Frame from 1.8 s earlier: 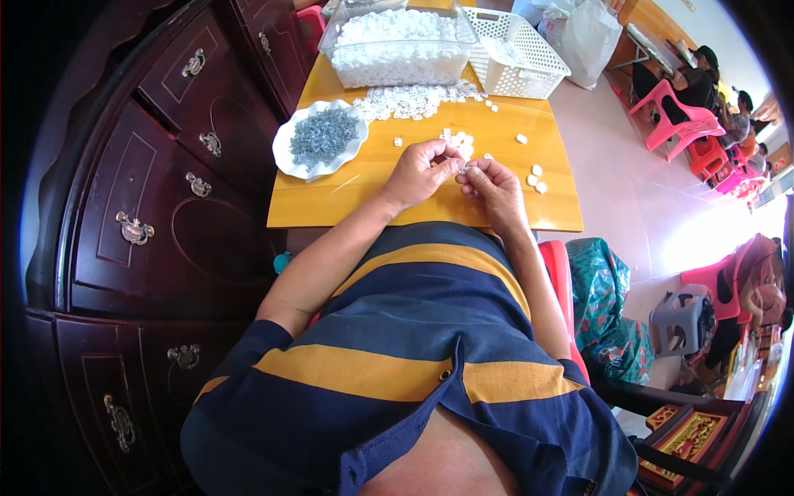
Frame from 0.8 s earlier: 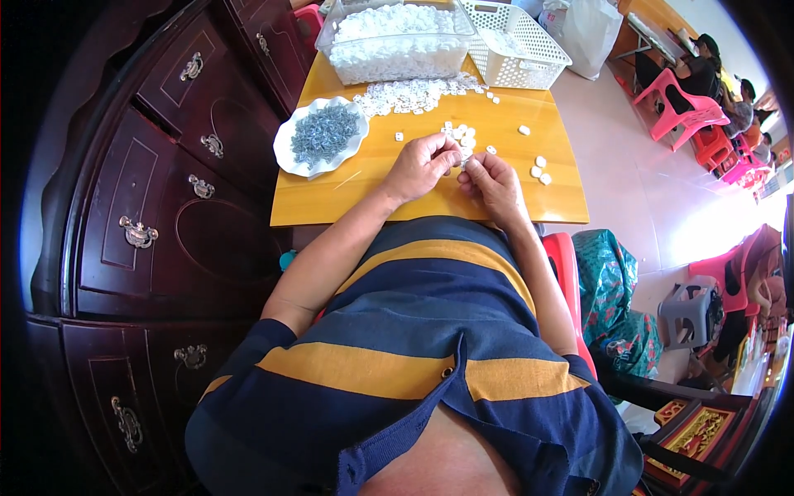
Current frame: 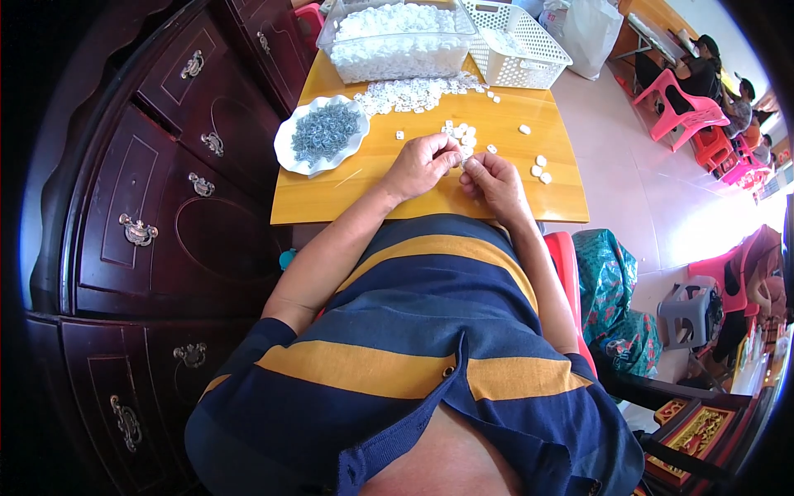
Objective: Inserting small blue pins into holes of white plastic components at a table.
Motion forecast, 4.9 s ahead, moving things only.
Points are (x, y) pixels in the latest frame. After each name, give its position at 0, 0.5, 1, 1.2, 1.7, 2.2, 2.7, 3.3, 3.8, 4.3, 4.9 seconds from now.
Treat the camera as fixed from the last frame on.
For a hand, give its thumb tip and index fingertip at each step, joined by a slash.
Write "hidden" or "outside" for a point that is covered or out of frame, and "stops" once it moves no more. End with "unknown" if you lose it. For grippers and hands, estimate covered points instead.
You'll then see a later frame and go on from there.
small blue pin: (465, 160) (464, 160) (463, 161) (463, 161) (464, 162) (463, 162) (463, 161) (487, 151) hidden hidden (472, 158)
right hand: (469, 160)/(463, 169) (470, 160)/(464, 169) (470, 161)/(464, 169) (469, 160)/(464, 168) (469, 161)/(463, 169) (468, 161)/(462, 170) (466, 162)/(461, 171) (492, 151)/(486, 159) (499, 148)/(492, 156) (490, 151)/(484, 160) (478, 159)/(473, 169)

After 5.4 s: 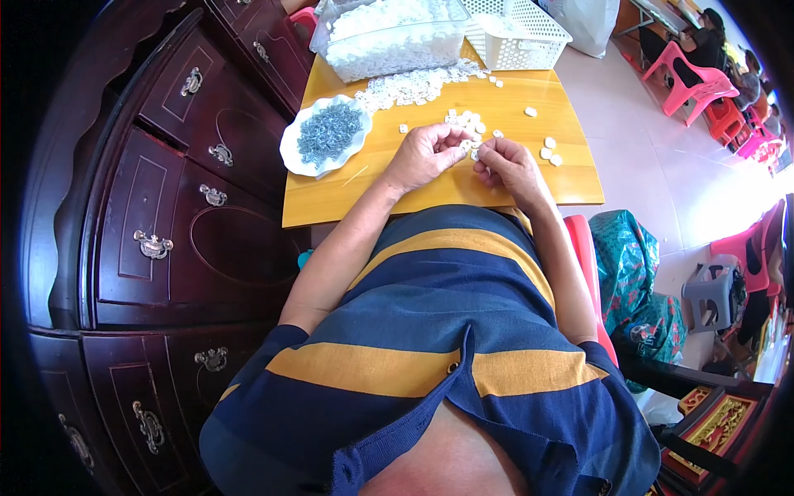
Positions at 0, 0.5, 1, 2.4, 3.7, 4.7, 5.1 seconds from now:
left hand: (465, 150)/(472, 141) (466, 149)/(472, 140) (466, 152)/(472, 144) (470, 156)/(479, 148) (476, 161)/(477, 140) stops

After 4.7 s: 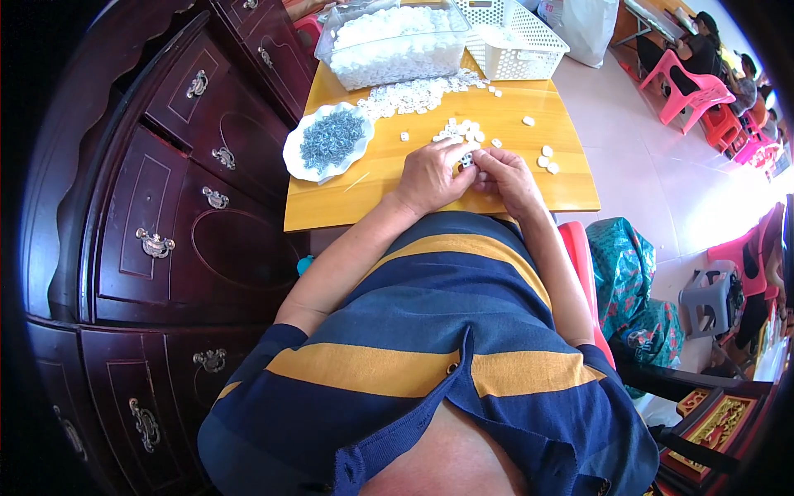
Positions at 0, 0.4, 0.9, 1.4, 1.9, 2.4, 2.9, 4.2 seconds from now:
left hand: (475, 168)/(475, 147) (476, 168)/(476, 149) (474, 166)/(474, 149) (477, 168)/(473, 148) (470, 158)/(463, 157) (467, 159)/(461, 162) (466, 160)/(463, 164) (470, 157)/(467, 161)
right hand: (478, 152)/(470, 162) (476, 151)/(471, 165) (476, 150)/(471, 164) (474, 153)/(470, 164) (480, 148)/(472, 151) (477, 151)/(471, 149) (476, 154)/(472, 147) (478, 152)/(476, 144)

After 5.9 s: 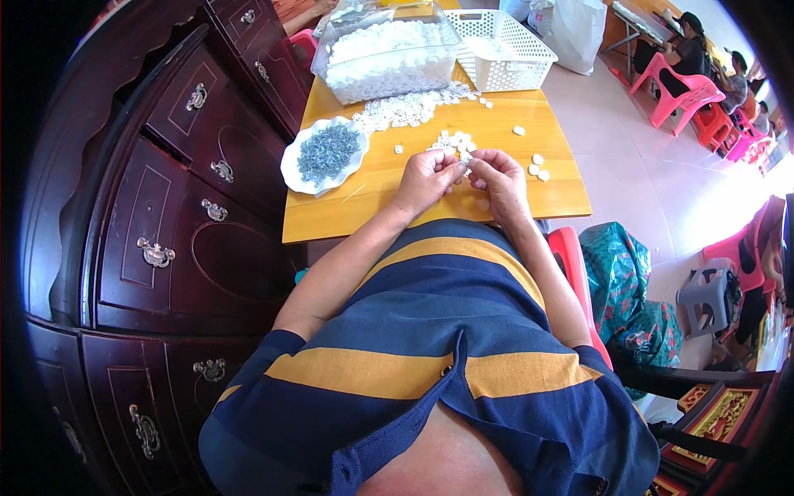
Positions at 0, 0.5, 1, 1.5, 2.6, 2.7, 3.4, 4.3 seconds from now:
left hand: (464, 165)/(462, 171) (464, 165)/(461, 166) (465, 174)/(465, 157) (464, 175)/(464, 161) (462, 178)/(464, 166) (462, 178)/(464, 165) (464, 177)/(463, 169) (431, 162)/(431, 165)
right hand: (473, 161)/(473, 155) (472, 162)/(471, 156) (472, 164)/(473, 160) (470, 167)/(474, 163) (470, 169)/(478, 165) (469, 169)/(476, 165) (469, 173)/(476, 167) (521, 165)/(520, 162)

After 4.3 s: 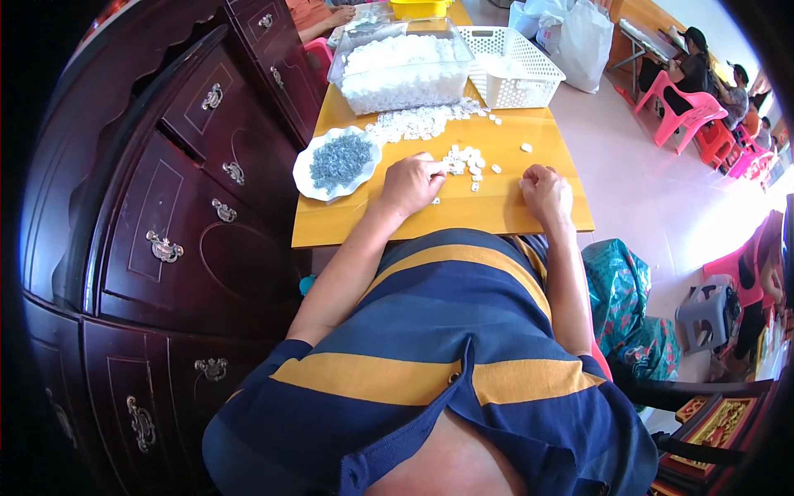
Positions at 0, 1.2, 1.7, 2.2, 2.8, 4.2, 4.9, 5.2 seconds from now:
small white plastic component: hidden hidden hidden (477, 177) (469, 186) (468, 188) (499, 169) (500, 170)
left hand: (441, 175)/(441, 178) (441, 165)/(439, 164) (451, 171)/(450, 169) (455, 171)/(458, 169) (464, 176)/(466, 168) (466, 178)/(470, 167) (474, 171)/(477, 167) (480, 170)/(478, 170)
right hand: (528, 181)/(527, 178) (484, 178)/(489, 177) (501, 166)/(500, 169) (483, 174)/(479, 171) (474, 182)/(477, 179) (474, 182)/(478, 181) (508, 168)/(511, 167) (508, 168)/(511, 167)

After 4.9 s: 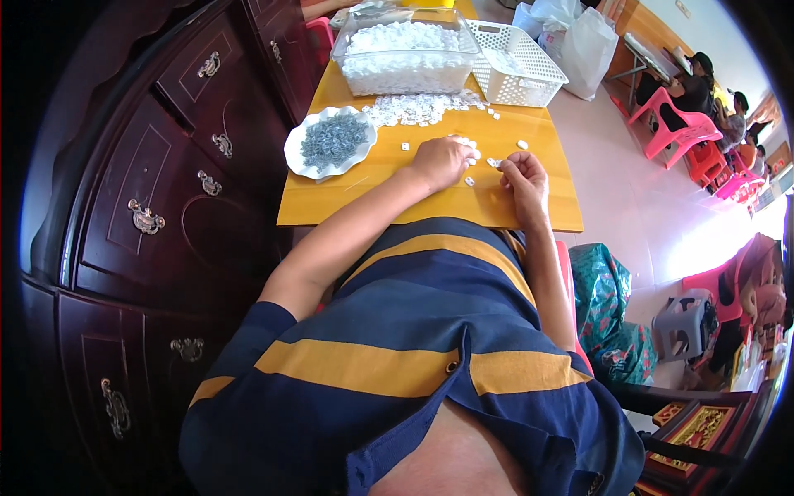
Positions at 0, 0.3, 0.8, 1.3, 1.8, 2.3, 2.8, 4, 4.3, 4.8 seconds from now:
small white plastic component: (494, 162) (494, 163) (511, 155) (500, 157) (477, 172) (470, 179) (475, 173) (467, 181) stops
left hand: (469, 162)/(472, 158) (475, 162)/(472, 161) (475, 223)/(478, 223) (479, 206)/(482, 209) (458, 173)/(463, 165) (454, 175)/(457, 164) (443, 164)/(450, 159) (451, 171)/(455, 160) (455, 177)/(461, 166) (456, 178)/(463, 168)
right hand: (503, 162)/(506, 162) (504, 162)/(506, 162) (519, 154)/(523, 155) (509, 156)/(513, 156) (486, 167)/(489, 167) (477, 175)/(479, 174) (482, 171)/(485, 170) (474, 176)/(476, 175) stops

